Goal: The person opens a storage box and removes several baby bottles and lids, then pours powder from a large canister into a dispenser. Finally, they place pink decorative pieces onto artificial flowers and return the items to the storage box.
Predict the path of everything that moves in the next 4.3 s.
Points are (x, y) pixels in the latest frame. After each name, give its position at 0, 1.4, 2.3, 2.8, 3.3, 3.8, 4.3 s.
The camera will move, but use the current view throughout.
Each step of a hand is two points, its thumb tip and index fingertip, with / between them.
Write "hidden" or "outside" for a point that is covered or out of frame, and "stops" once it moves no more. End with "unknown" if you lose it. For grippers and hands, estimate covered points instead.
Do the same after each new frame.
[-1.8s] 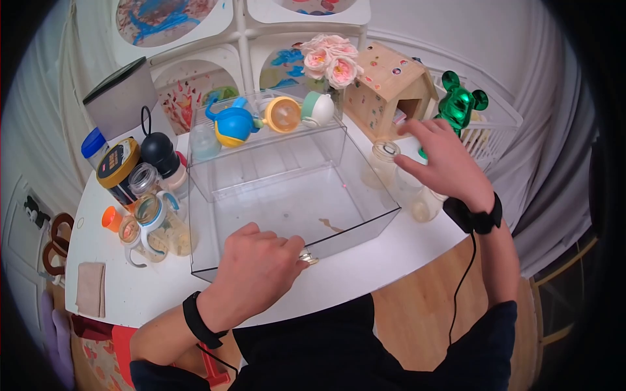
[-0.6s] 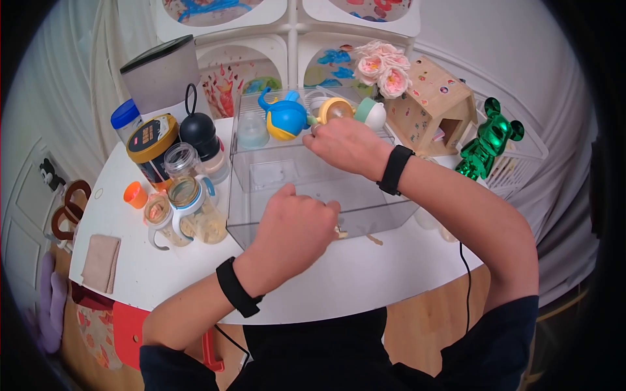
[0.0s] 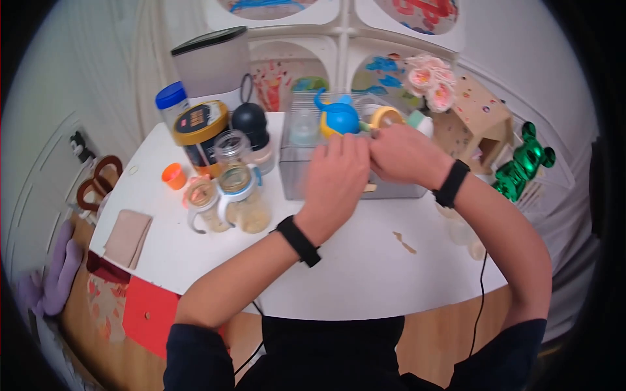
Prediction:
clear storage box drawer with gold knob: (357, 176) (352, 163) stops
baby bottle with white and blue handles: (245, 198) (308, 215) (339, 212) (338, 213) (339, 213) (338, 213) (335, 218)
blue bottle collar with clear nipple: (345, 100) (345, 100) (345, 100) (345, 100) (350, 77) (355, 50) (339, 186)
left hand: (354, 178)/(352, 157) (315, 213)/(292, 183) (351, 228)/(340, 189) (351, 227)/(340, 188) (351, 227)/(338, 189) (352, 228)/(338, 190) (352, 228)/(340, 185)
right hand: (376, 159)/(378, 156) (383, 151)/(392, 148) (390, 111)/(396, 109) (349, 124)/(348, 98) (332, 110)/(342, 101) (345, 60)/(362, 40) (354, 210)/(331, 167)

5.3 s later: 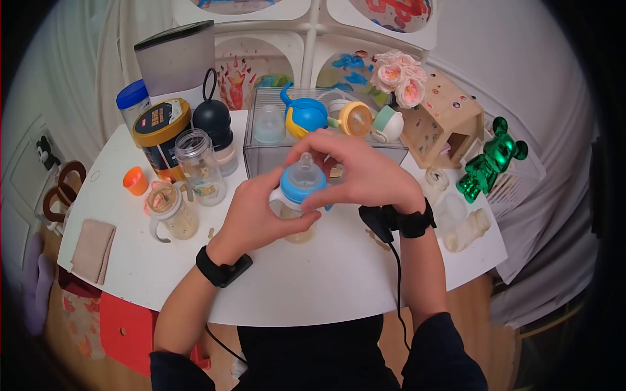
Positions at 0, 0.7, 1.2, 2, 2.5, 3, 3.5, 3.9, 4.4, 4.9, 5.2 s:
baby bottle with white and blue handles: (299, 213) (291, 204) (297, 220) (304, 199) (302, 213) (301, 191) (313, 215) (284, 199) (279, 188) stops
blue bottle collar with clear nipple: (303, 179) (298, 170) (294, 165) (331, 136) (337, 143) (326, 138) (308, 175) (288, 177) (269, 155) (275, 154) (275, 154)
left hand: (313, 219)/(304, 181) (303, 202)/(282, 166) (309, 212)/(292, 173) (327, 224)/(303, 165) (307, 238)/(322, 192) (322, 214)/(298, 164) (332, 239)/(318, 171) (294, 210)/(285, 169) (286, 195)/(267, 163) (327, 143)/(335, 96) (311, 152)/(323, 111)
right hand: (309, 207)/(292, 164) (297, 201)/(292, 153) (281, 198)/(302, 156) (303, 155)/(319, 131) (314, 154)/(317, 151) (300, 146)/(318, 140) (295, 195)/(319, 172) (317, 148)/(330, 140) (414, 103)/(411, 107) (420, 103)/(418, 108) (418, 108)/(416, 112)

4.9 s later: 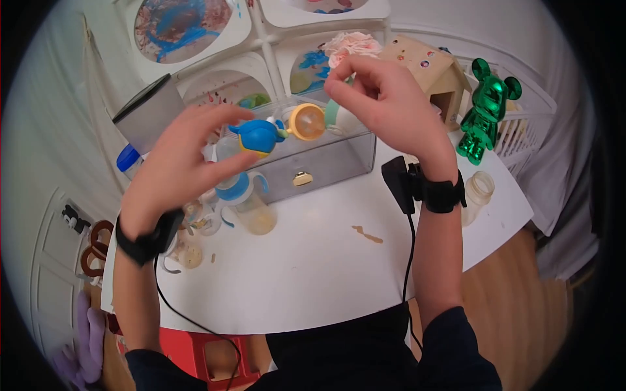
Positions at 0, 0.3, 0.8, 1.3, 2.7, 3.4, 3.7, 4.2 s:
blue and yellow sippy lid with handles and straw: (257, 137) (262, 136) (261, 126) (253, 108) (310, 121) (337, 100) (312, 108) (319, 180)
clear bottle with cartoon print: (201, 215) (201, 215) (201, 215) (201, 215) (192, 205) (288, 232) (319, 215) (329, 223)
left hand: (248, 165)/(247, 118) (262, 170)/(269, 127) (251, 147)/(270, 118) (268, 86)/(272, 96) (194, 195)/(167, 196) (304, 253)/(275, 193) (336, 230)/(309, 182) (339, 258)/(326, 208)
right hand: (329, 89)/(336, 92) (327, 95)/(334, 99) (326, 98)/(332, 98) (317, 99)/(327, 99) (274, 157)/(295, 117) (294, 135)/(320, 98) (275, 152)/(296, 94) (312, 218)/(301, 167)

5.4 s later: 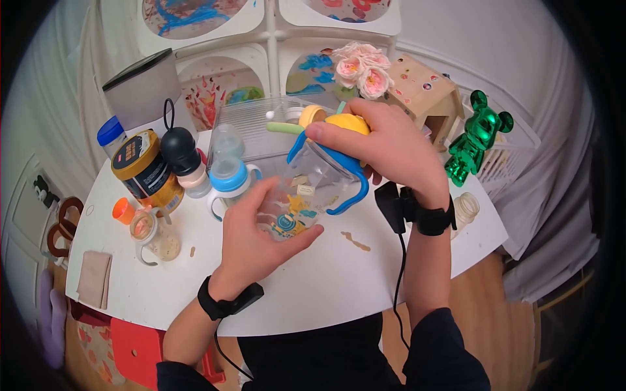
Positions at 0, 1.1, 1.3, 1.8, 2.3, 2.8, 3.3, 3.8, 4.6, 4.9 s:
blue and yellow sippy lid with handles and straw: (344, 137) (353, 157) (353, 151) (351, 148) (344, 141) (352, 148) (346, 161) (326, 228) (340, 203) (341, 202)
clear bottle with cartoon print: (304, 194) (302, 203) (297, 201) (292, 197) (283, 191) (288, 195) (283, 203) (252, 240) (270, 241) (286, 224)
left hand: (315, 233)/(289, 182) (310, 232)/(287, 178) (311, 233)/(288, 178) (304, 229)/(280, 174) (301, 227)/(274, 166) (304, 229)/(278, 177) (299, 242)/(274, 180) (245, 259)/(245, 211) (277, 285)/(277, 221) (267, 248)/(267, 191)
right hand: (308, 133)/(345, 142) (337, 120)/(355, 132) (344, 133)/(350, 107) (342, 118)/(341, 115) (343, 98)/(363, 112) (355, 94)/(357, 99) (334, 140)/(343, 115) (315, 194)/(313, 216) (319, 203)/(322, 169) (323, 162)/(324, 173)

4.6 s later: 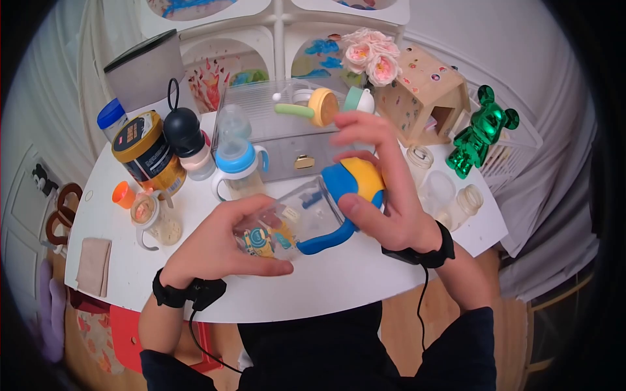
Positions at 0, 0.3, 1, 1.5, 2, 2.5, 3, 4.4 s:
blue and yellow sippy lid with handles and straw: (354, 187) (353, 186) (361, 177) (409, 133) (406, 48) (347, 122) (371, 122) (316, 218)
clear bottle with cartoon print: (285, 224) (299, 206) (295, 216) (309, 210) (294, 172) stops
baby bottle with gray handles: (156, 219) (156, 219) (156, 219) (156, 219) (156, 219) (154, 219) (291, 247) (296, 230)
left hand: (285, 271)/(286, 205) (275, 232)/(278, 173) (297, 256)/(284, 188) (312, 246)/(292, 206) (306, 214)/(274, 216) (167, 222)/(132, 199) (300, 277)/(288, 214) (329, 255)/(281, 151)
right hand: (336, 186)/(339, 151) (337, 145)/(336, 156) (332, 189)/(338, 157) (366, 146)/(377, 103) (343, 37)/(362, 18) (299, 146)/(315, 80) (296, 165)/(311, 68) (311, 245)/(297, 199)

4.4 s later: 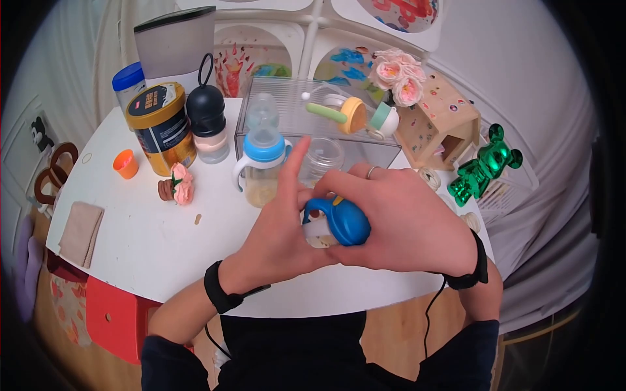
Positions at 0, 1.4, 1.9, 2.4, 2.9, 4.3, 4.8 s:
blue and yellow sippy lid with handles and straw: (346, 219) (377, 187) (420, 167) (511, 143) (494, 169) (382, 197) (348, 148)
baby bottle with gray handles: (317, 229) (331, 212) (338, 210) (348, 235) (325, 239) hidden (315, 222)
left hand: (346, 258)/(318, 150) (331, 233)/(325, 181) (335, 237)/(329, 184) (342, 262)/(337, 217) (316, 268)/(312, 223) (382, 237)/(374, 165) (357, 191)/(332, 112)
right hand: (337, 244)/(331, 198) (375, 146)/(359, 153) (412, 127)/(404, 136) (498, 108)/(493, 108) (467, 159)/(469, 141) (408, 163)/(411, 138) (462, 228)/(485, 213)

